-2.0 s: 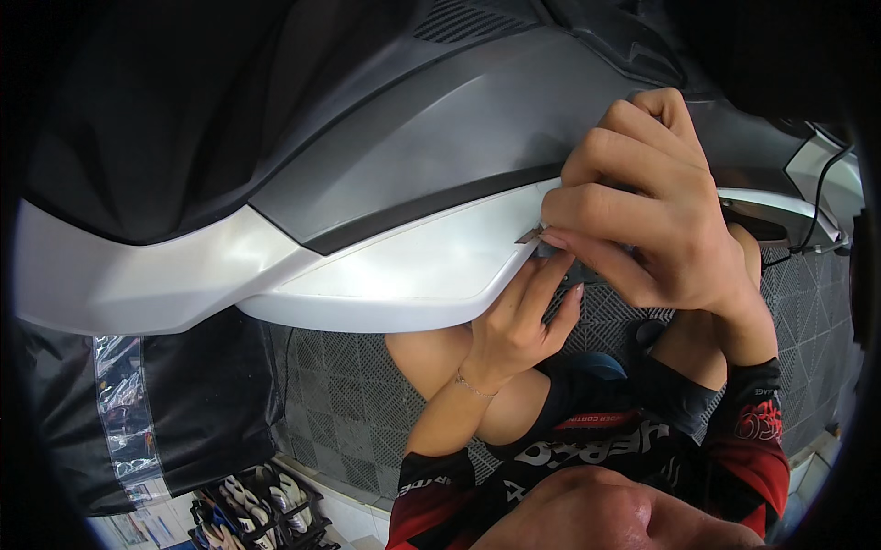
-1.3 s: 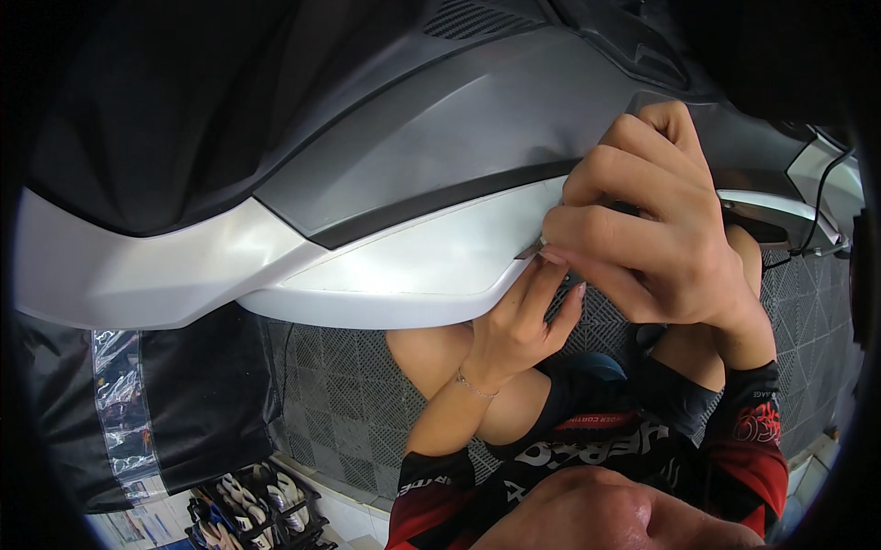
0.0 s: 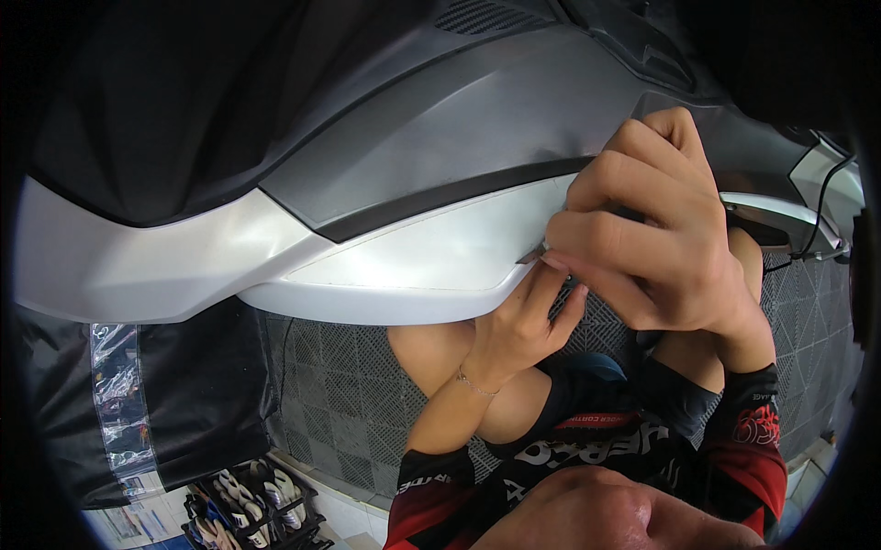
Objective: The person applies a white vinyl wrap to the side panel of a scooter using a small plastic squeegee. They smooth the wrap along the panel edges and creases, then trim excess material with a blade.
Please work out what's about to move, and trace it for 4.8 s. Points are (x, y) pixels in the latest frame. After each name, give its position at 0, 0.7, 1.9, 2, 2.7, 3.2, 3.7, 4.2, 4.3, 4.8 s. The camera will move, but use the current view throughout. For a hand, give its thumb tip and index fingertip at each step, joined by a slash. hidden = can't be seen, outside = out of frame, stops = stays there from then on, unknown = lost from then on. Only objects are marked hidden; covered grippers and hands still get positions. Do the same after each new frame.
silver craft knife: (535, 253) (529, 265) (537, 248) (543, 248) (567, 217) (561, 214) (543, 216) (559, 226) (554, 227) (537, 221)
left hand: (576, 282)/(565, 249) (575, 284)/(564, 258) (597, 297)/(594, 262) (598, 298)/(594, 262) (598, 296)/(591, 265) (598, 295)/(591, 262) stops
right hand: (567, 258)/(571, 237) (555, 273)/(559, 253) (565, 262)/(550, 230) (573, 263)/(556, 231) (580, 284)/(538, 250) (576, 289)/(532, 249) (558, 285)/(515, 247) (563, 290)/(526, 253) (560, 292)/(523, 256) (551, 290)/(507, 251)

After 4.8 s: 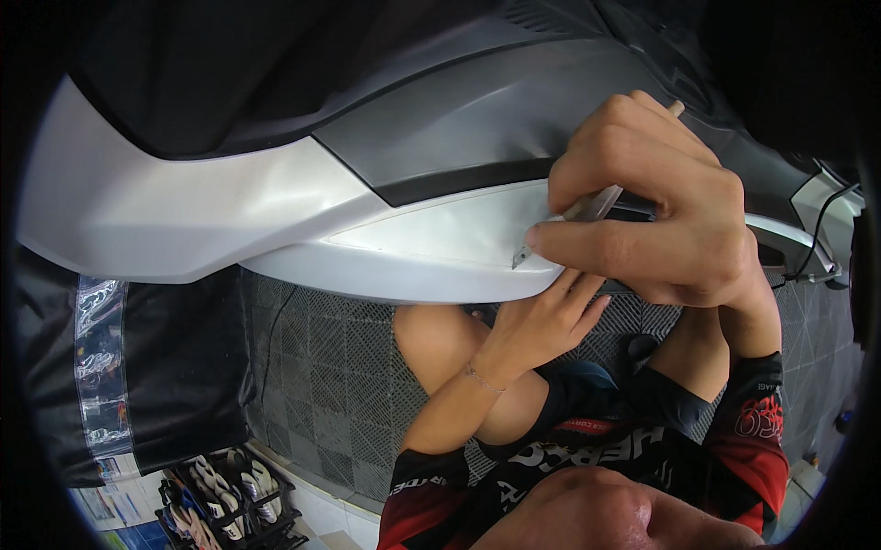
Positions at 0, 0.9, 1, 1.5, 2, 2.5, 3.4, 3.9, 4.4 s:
silver craft knife: (574, 210) (559, 211) (556, 210) (565, 212) (561, 209) (554, 206) (529, 204) (517, 203) (503, 201)
right hand: (582, 280)/(544, 236) (560, 285)/(525, 238) (565, 281)/(528, 233) (573, 284)/(533, 239) (563, 286)/(525, 238) (561, 285)/(520, 233) (541, 287)/(495, 227) (524, 279)/(483, 221) (519, 288)/(471, 219)

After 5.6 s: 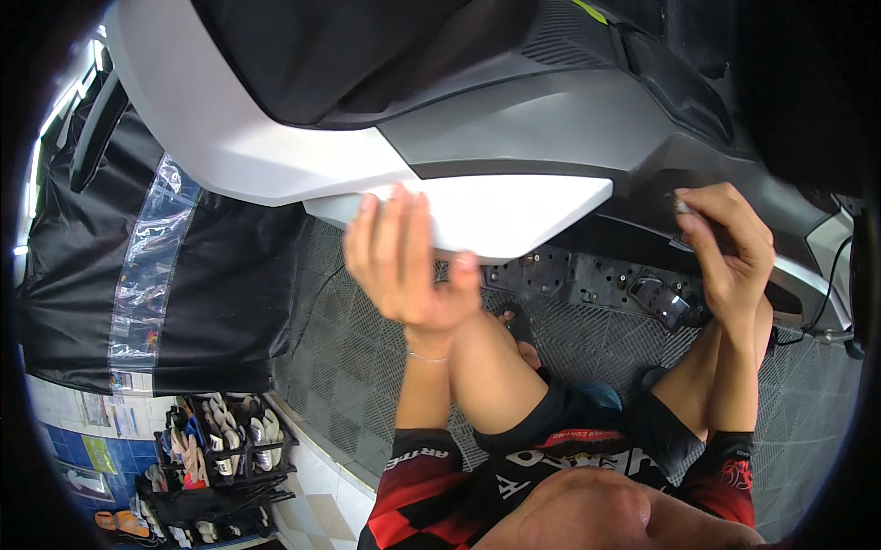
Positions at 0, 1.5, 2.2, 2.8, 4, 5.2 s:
silver craft knife: (683, 208) (631, 272) (631, 195) (630, 193) (626, 197) (600, 212)
left hand: (485, 255)/(449, 201) (604, 269)/(607, 262) (640, 313)/(639, 292) (641, 321)/(636, 301) (638, 325)/(632, 303) (635, 328)/(628, 309)
right hand: (678, 216)/(676, 195) (648, 284)/(649, 271) (650, 209)/(646, 185) (650, 208)/(645, 184) (645, 209)/(642, 186) (626, 230)/(617, 202)

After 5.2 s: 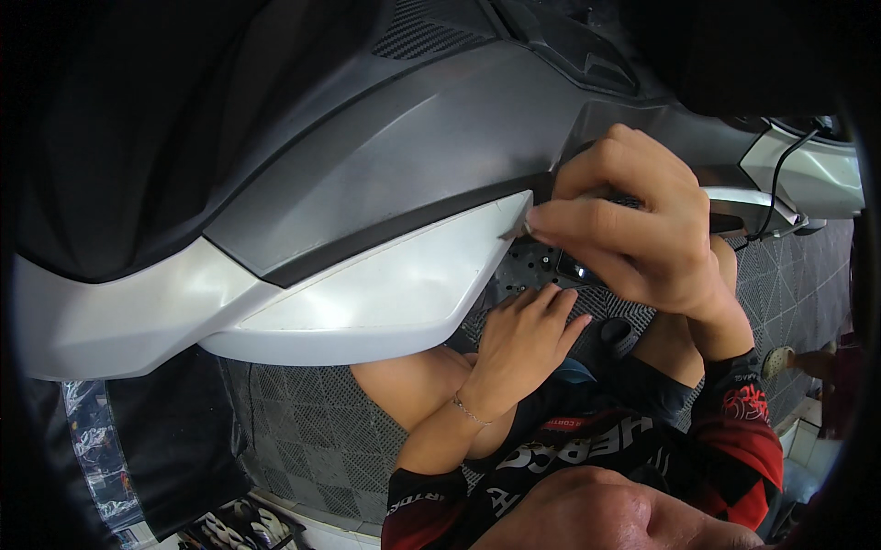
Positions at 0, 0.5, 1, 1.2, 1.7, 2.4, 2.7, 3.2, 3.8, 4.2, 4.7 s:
silver craft knife: (520, 230) (547, 194) (553, 194) (552, 194) (529, 201) (515, 204) (513, 205) (504, 208) (525, 197) (516, 203) (520, 208)
left hand: (584, 317)/(568, 299) (586, 322)/(571, 299) (589, 323)/(574, 301) (589, 323)/(574, 302) (587, 323)/(570, 305) (587, 325)/(570, 305) (588, 325)/(570, 307) (589, 326)/(570, 307) (591, 328)/(574, 307) stops
right hand: (555, 238)/(541, 213) (576, 203)/(569, 181) (585, 206)/(577, 183) (584, 208)/(576, 185) (563, 212)/(554, 189) (549, 218)/(538, 191) (548, 217)/(536, 191) (548, 219)/(532, 191) (556, 207)/(536, 180) (563, 221)/(532, 192) (560, 207)/(535, 182)

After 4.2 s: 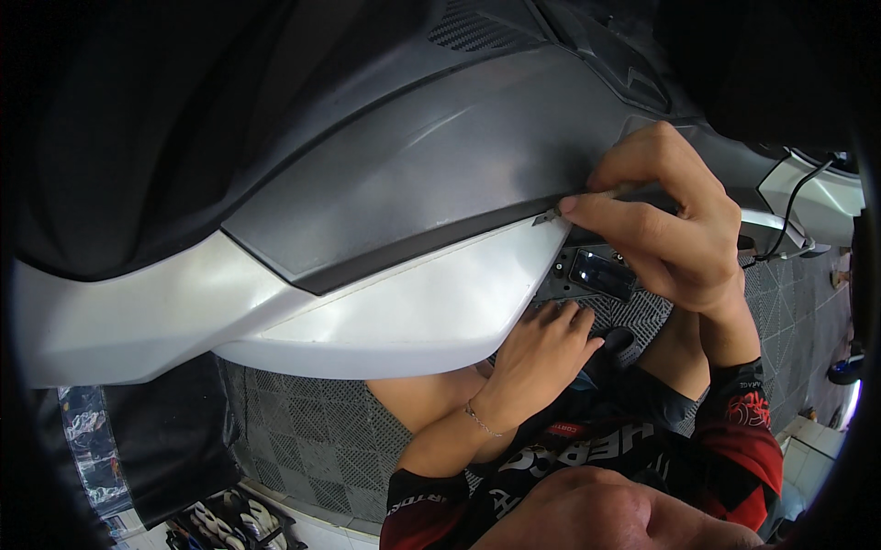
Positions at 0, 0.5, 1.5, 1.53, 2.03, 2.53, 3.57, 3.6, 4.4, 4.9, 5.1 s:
silver craft knife: (552, 213) (556, 218) (626, 192) (618, 199) (516, 230) (531, 235) (519, 234) (518, 234) (506, 240) (498, 242) (498, 240)
left hand: (597, 341)/(584, 316) (601, 345)/(589, 321) (534, 267)/(497, 225) (532, 270)/(494, 227) (524, 315)/(471, 265) (549, 289)/(518, 269) (551, 284)/(512, 252) (550, 284)/(512, 251) (541, 290)/(506, 255) (543, 295)/(498, 259) (546, 297)/(498, 261)
right hand: (596, 235)/(571, 204) (595, 221)/(576, 194) (639, 205)/(637, 183) (632, 210)/(631, 188) (573, 244)/(549, 218) (578, 253)/(559, 230) (572, 255)/(551, 227) (571, 256)/(549, 228) (563, 263)/(538, 230) (556, 264)/(530, 229) (555, 265)/(529, 230)

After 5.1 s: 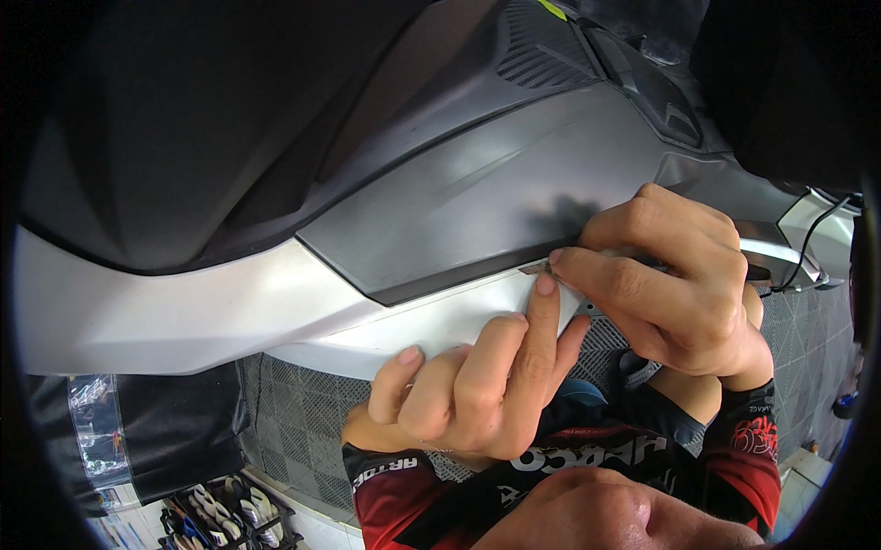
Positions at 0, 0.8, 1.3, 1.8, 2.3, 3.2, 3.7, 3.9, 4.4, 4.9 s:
silver craft knife: (541, 265) (525, 276) (580, 242) (541, 268) (535, 263) (534, 267) (522, 271) (522, 271) (508, 275) (494, 278)
left hand: (577, 319)/(539, 285) (571, 326)/(525, 301) (594, 331)/(525, 279) (587, 340)/(518, 290) (580, 326)/(516, 280) (577, 326)/(515, 284) (574, 330)/(501, 289) (574, 331)/(500, 289) (572, 337)/(486, 295) (568, 343)/(474, 299)
right hand: (590, 291)/(571, 259) (580, 295)/(558, 266) (614, 257)/(604, 233) (581, 287)/(570, 260) (579, 291)/(564, 258) (581, 295)/(566, 262) (573, 297)/(557, 266) (572, 297)/(554, 266) (561, 300)/(541, 268) (551, 305)/(525, 271)

